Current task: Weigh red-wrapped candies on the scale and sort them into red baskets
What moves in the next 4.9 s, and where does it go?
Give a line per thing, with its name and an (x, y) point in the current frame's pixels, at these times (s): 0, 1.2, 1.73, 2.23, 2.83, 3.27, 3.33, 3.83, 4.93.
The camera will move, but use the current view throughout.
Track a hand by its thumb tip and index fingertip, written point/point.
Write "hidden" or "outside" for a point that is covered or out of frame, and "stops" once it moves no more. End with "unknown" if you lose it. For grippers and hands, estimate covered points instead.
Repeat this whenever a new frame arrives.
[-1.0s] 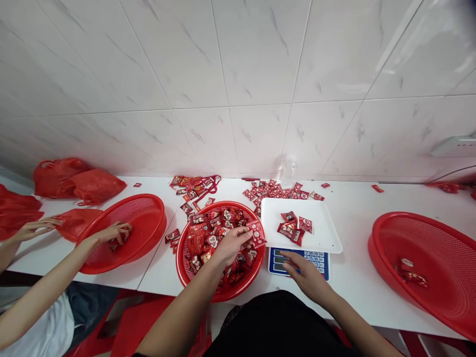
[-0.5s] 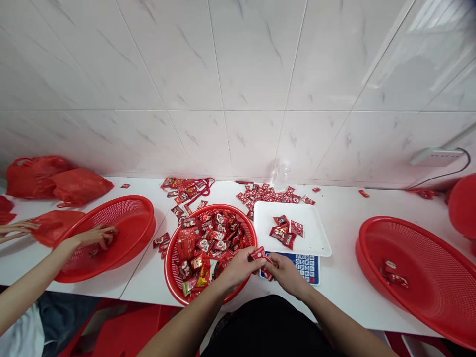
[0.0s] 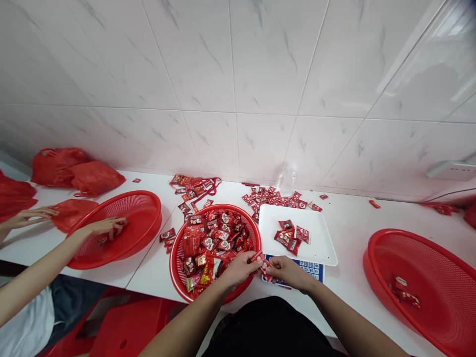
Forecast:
bunch of red-wrapped candies: (291, 236) (291, 236) (291, 236) (291, 236) (298, 227) (314, 217) (323, 221) hidden (400, 295)
pair of small red candy packets: hidden hidden hidden hidden hidden (296, 230) (296, 230) (296, 230) (304, 237)
left hand: (264, 260)/(264, 263) (231, 238)/(226, 226) (233, 245)/(234, 235) (231, 267)/(236, 254) (238, 251)/(241, 245) (242, 250)/(247, 245) (242, 250)/(247, 245) (246, 257)/(250, 249) (248, 271)/(252, 261)
right hand: (266, 268)/(271, 276) (294, 269)/(287, 265) (292, 272)/(286, 267) (290, 264)/(288, 254) (287, 237)/(287, 228) (311, 219)/(310, 217) (322, 221)/(320, 220) (373, 247)/(390, 242) (300, 235)/(300, 236)

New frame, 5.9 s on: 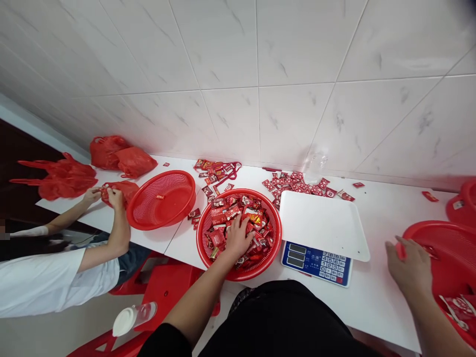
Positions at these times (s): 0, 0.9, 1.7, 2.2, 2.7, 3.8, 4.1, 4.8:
plain red square packet: hidden (256, 231) (283, 240) (331, 232) (325, 224) stops
dark red printed candy packet: hidden hidden hidden hidden (238, 221) (302, 220) stops
left hand: (254, 232)/(250, 218) (254, 236)/(251, 224) (275, 242)/(277, 235) (254, 247)/(255, 226) (243, 225)/(241, 222) (259, 246)/(267, 235) (257, 228)/(261, 219) (247, 215)/(241, 207)
right hand: (389, 245)/(396, 235) (325, 256)/(326, 243) (315, 252)/(311, 240) (340, 243)/(330, 237) (324, 250)/(315, 243) (318, 252)/(311, 247) (320, 256)/(314, 251) (314, 253)/(307, 250)

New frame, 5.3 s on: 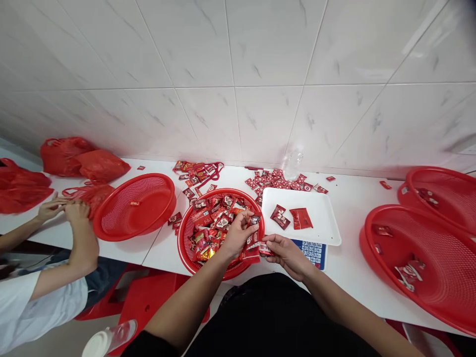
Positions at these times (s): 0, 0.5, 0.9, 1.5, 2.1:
red candy with white label: (264, 248) (271, 243) (282, 244) (269, 255) (283, 231)
right hand: (268, 241)/(263, 239) (274, 241)/(271, 237) (284, 250)/(280, 234) (267, 245)/(263, 251) (287, 236)/(285, 236)

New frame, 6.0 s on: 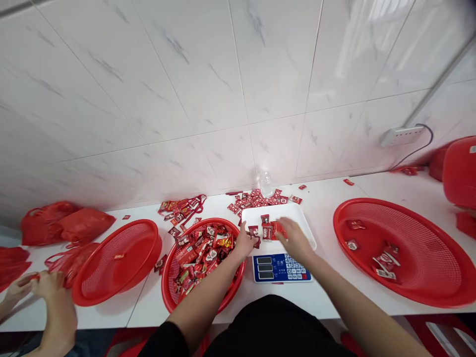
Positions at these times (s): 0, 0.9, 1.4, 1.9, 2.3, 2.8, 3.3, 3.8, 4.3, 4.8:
plain red square packet: (279, 229) (279, 229) (279, 229) (275, 226) (257, 228) (266, 241) (264, 244) (248, 265) (202, 253) hidden
dark red printed candy packet: (268, 231) (246, 247) hidden hidden hidden hidden hidden hidden hidden hidden
handful of red candy packets: (254, 236) (244, 256) (231, 258) (230, 262) (230, 261) (242, 253) (252, 259) (241, 271) (197, 261) (118, 252)
small dark red candy: (266, 219) (266, 219) (266, 219) (266, 219) (263, 219) (262, 236) hidden hidden hidden hidden
left hand: (257, 239)/(250, 225) (240, 237)/(254, 247) (232, 246)/(235, 250) (231, 250)/(234, 254) (231, 250)/(235, 253) (239, 241)/(251, 247) (250, 247)/(260, 252) (248, 254)/(255, 255) (198, 248)/(205, 250) (102, 259)/(117, 247)
right hand: (276, 236)/(274, 225) (251, 250)/(251, 253) (256, 240)/(255, 234) (277, 227)/(278, 214) (259, 234)/(255, 227) (263, 241)/(261, 234) (262, 243)/(262, 233) (244, 275)/(244, 245) (259, 267)/(263, 250) (256, 268)/(260, 254)

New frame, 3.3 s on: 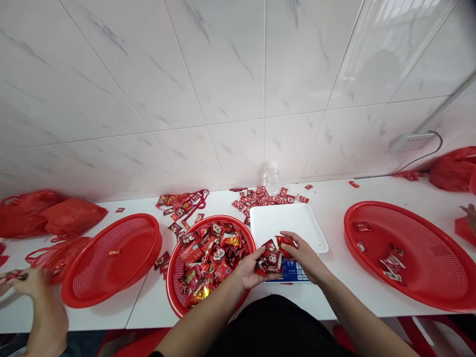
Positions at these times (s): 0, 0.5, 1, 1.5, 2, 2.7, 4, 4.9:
plain red square packet: (286, 245) (268, 267) (215, 253) hidden hidden hidden hidden hidden
handful of red candy packets: (270, 260) (261, 273) (210, 261) (117, 250) (124, 254) stops
dark red candy with white emblem: hidden hidden hidden hidden hidden (212, 240) (279, 223) (279, 223)
left hand: (266, 247)/(275, 252) (266, 254)/(272, 256) (209, 247)/(216, 249) (98, 257)/(115, 244) (234, 259)/(229, 239) (220, 242)/(216, 237) (236, 256)/(235, 247) (222, 237)/(224, 239)
right hand: (283, 244)/(280, 233) (264, 278)/(261, 245) (279, 269)/(280, 251) (277, 270)/(277, 254) (274, 273)/(272, 258) (277, 278)/(273, 265) (276, 278)/(271, 270) (277, 270)/(273, 263)

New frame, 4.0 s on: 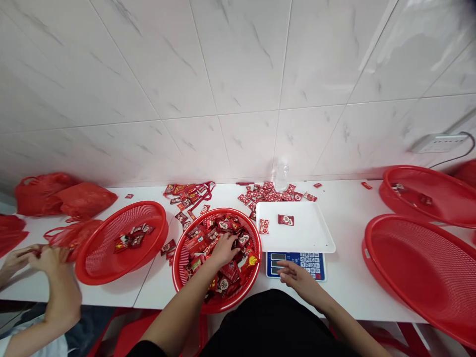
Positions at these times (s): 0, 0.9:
left hand: (240, 249)/(239, 240) (227, 229)/(229, 232)

